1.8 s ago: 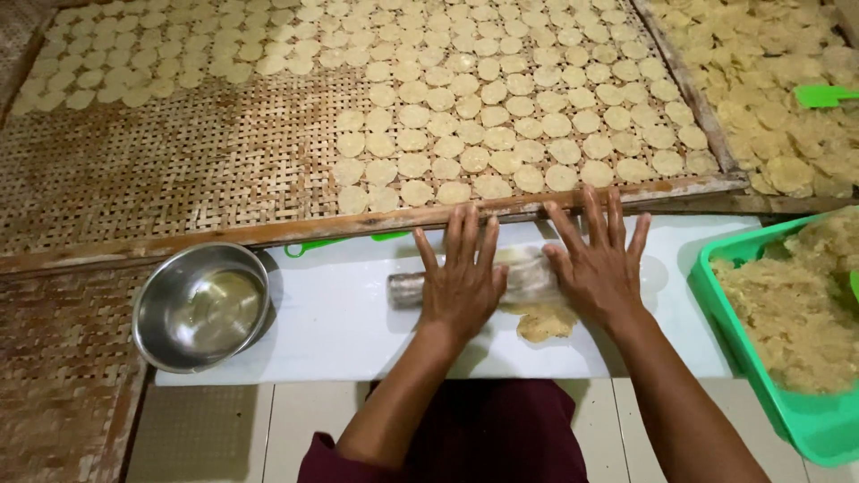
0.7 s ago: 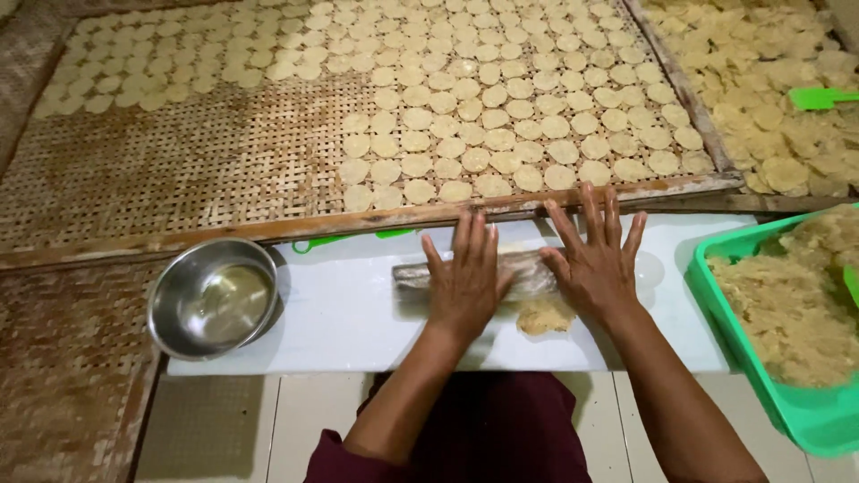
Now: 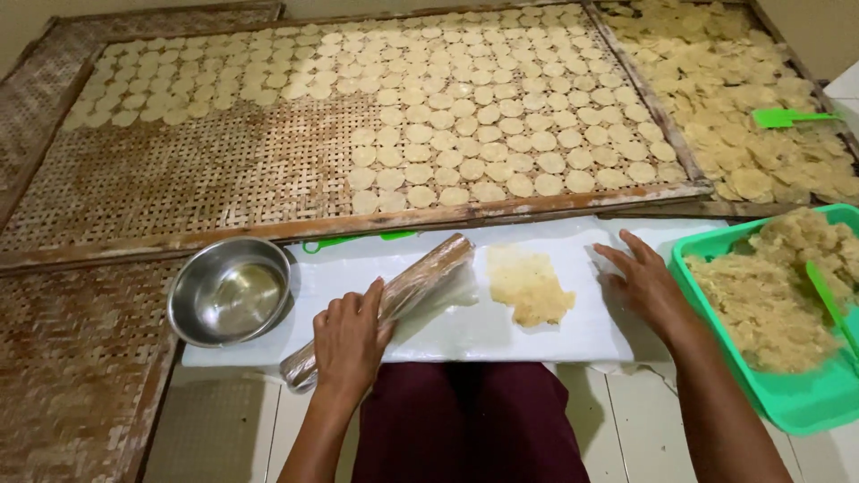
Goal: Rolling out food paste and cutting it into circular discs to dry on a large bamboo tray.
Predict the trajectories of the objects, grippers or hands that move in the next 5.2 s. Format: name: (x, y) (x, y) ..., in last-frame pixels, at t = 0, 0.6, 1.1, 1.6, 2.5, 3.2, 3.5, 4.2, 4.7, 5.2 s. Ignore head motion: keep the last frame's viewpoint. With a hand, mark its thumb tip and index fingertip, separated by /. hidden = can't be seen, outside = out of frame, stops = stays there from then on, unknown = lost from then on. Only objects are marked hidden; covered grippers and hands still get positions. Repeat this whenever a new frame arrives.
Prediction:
plastic-wrapped wooden rolling pin: (378, 310) (362, 302) stops
small clear plastic cutter cup: (613, 272) (509, 255) (485, 257) (486, 258) (491, 256) (490, 259) (487, 260) (484, 257) (483, 259) (535, 234)
left hand: (392, 325)/(378, 284) (405, 289)/(417, 251) (406, 287)/(413, 249) (406, 287)/(416, 250) stops
right hand: (611, 282)/(598, 252) (522, 274)/(495, 242) (501, 270)/(477, 247) (500, 276)/(481, 250) (508, 276)/(488, 250) (503, 273)/(481, 246) (502, 275)/(480, 247) (489, 275)/(477, 240) (499, 272)/(479, 249) (539, 248)/(530, 214)

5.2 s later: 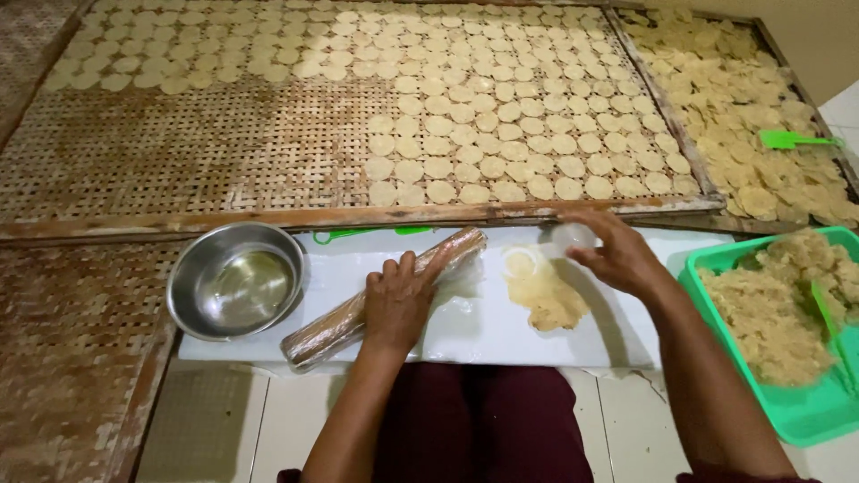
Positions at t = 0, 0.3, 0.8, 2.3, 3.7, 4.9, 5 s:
plastic-wrapped wooden rolling pin: (385, 298) (386, 298) (388, 299) (387, 300) (394, 297) (405, 298) (408, 299)
small clear plastic cutter cup: (572, 240) (613, 261) stops
thin round paste disc: (521, 263) (521, 263) (521, 263) (522, 260) (525, 249) (454, 140) (429, 121)
right hand: (569, 254)/(561, 219) (603, 277)/(587, 242) (536, 261)/(532, 255) (542, 270)/(538, 268) (530, 263)/(528, 262) (465, 126)/(461, 121) (438, 110)/(441, 106)

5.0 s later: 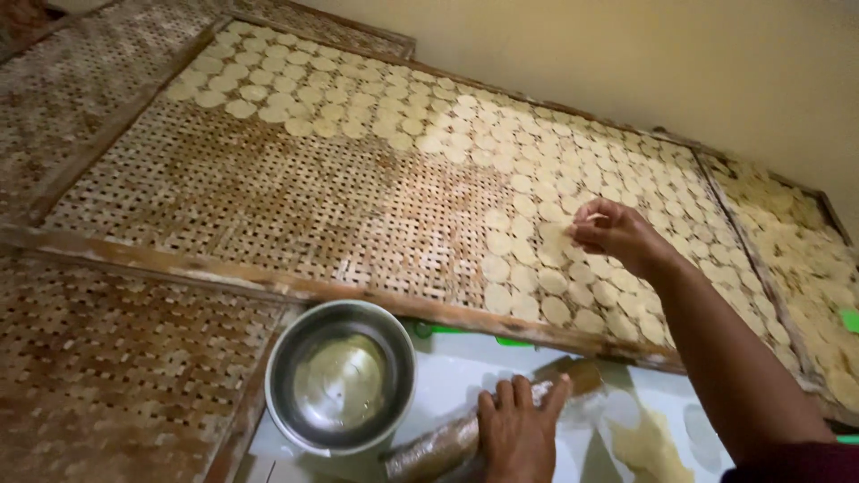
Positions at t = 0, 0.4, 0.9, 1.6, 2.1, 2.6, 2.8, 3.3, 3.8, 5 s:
plastic-wrapped wooden rolling pin: (494, 424) (509, 417) (512, 413) (514, 416) stops
thin round paste disc: (560, 236) (498, 187) (497, 194) (500, 198) stops
left hand: (544, 418)/(560, 380) (539, 412)/(559, 381) (532, 402)/(565, 374) (532, 409)/(554, 394) (534, 407)/(569, 376) (532, 415)/(571, 379) stops
right hand: (575, 230)/(580, 227) (515, 172)/(507, 178) (517, 189)/(510, 192) (518, 193)/(514, 195) (521, 192)/(513, 194) (517, 191)/(515, 191) (521, 197)/(521, 196) (523, 196)/(517, 197) (518, 197)/(520, 193) (527, 199)/(527, 196)

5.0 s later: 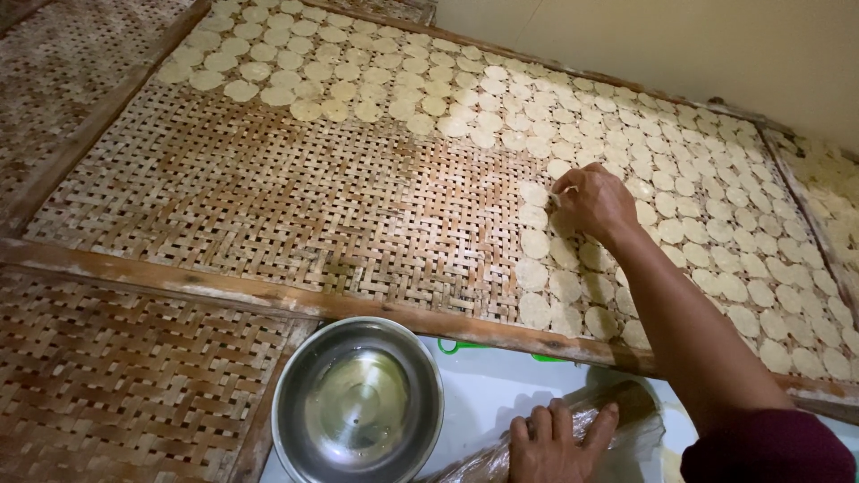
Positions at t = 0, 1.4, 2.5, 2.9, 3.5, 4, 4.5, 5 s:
plastic-wrapped wooden rolling pin: (548, 443) outside (713, 454) (705, 444) (667, 462) (556, 476) (527, 467) (524, 467)
left hand: (566, 440)/(611, 403) outside/(730, 467) (733, 429)/(748, 389) (728, 422)/(735, 383) outside/(690, 440) outside/(573, 441) (566, 482)/(559, 415) outside/(567, 419)
right hand: (560, 196)/(561, 191) outside (797, 449)/(779, 407) (786, 441)/(776, 398) outside/(841, 458) outside outside/(737, 461) outside/(777, 463)

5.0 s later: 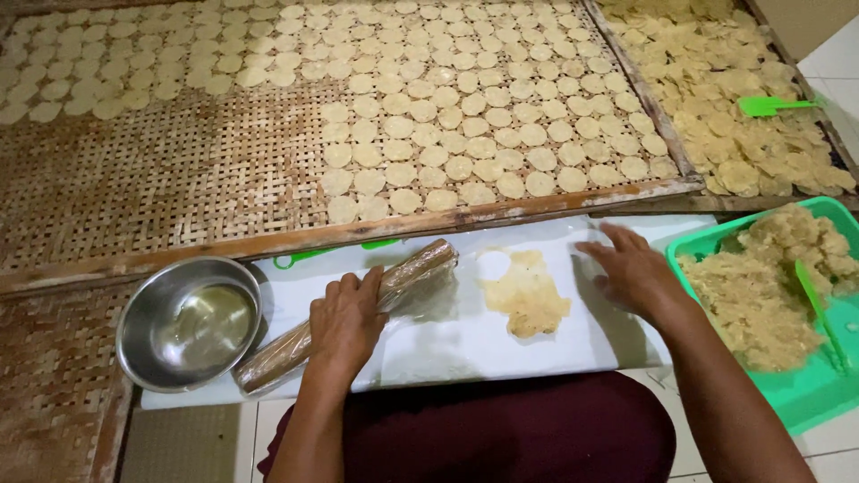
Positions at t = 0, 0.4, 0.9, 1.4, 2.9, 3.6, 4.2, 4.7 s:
plastic-wrapped wooden rolling pin: (346, 315) (358, 313) (355, 311) (355, 312) (513, 280) (519, 288) (518, 230) (497, 255)
small clear plastic cutter cup: (595, 266) (608, 265) (630, 265) stops
left hand: (382, 323)/(377, 271) (391, 321)/(386, 269) (389, 317)/(379, 263) (388, 318)/(379, 265) (526, 316)/(501, 283) (526, 322)/(505, 297) (532, 249)/(511, 217) (494, 264)/(485, 237)
right hand: (600, 280)/(581, 249) (571, 262)/(537, 243) (494, 260)/(471, 255) (574, 271)/(546, 263) (582, 257)/(569, 233) (582, 292)/(553, 248) (575, 256)/(557, 203) (537, 267)/(530, 226)

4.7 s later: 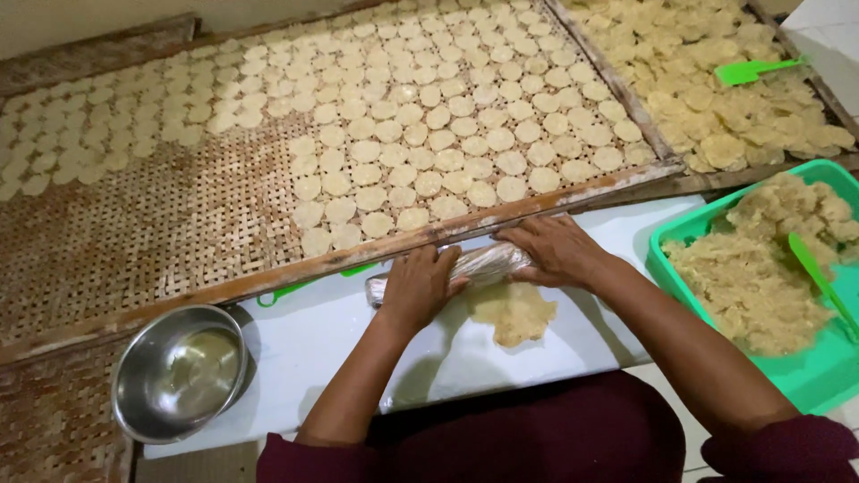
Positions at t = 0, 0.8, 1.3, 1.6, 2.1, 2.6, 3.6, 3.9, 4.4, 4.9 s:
plastic-wrapped wooden rolling pin: (470, 270) (480, 252) (490, 299) (491, 268) (490, 265) (458, 292) (343, 336) stops
small clear plastic cutter cup: (588, 274) (588, 274) (588, 274) (588, 274) (588, 274) (588, 274) (522, 289) (486, 295) (477, 291) (482, 297)
left hand: (466, 280)/(456, 253) (460, 275)/(482, 226) (482, 301)/(490, 262) (470, 240)/(480, 201) (473, 249)/(472, 206) (443, 321)/(426, 294) (358, 339)/(357, 297) (350, 346)/(355, 295) stops
right hand: (512, 277)/(500, 236) (554, 272)/(534, 226) (532, 303)/(530, 256) (526, 238)/(519, 204) (534, 240)/(526, 204) (593, 261)/(591, 214) (538, 301)/(508, 266) (510, 301)/(476, 275) (505, 303)/(475, 277) (507, 307)/(478, 277)

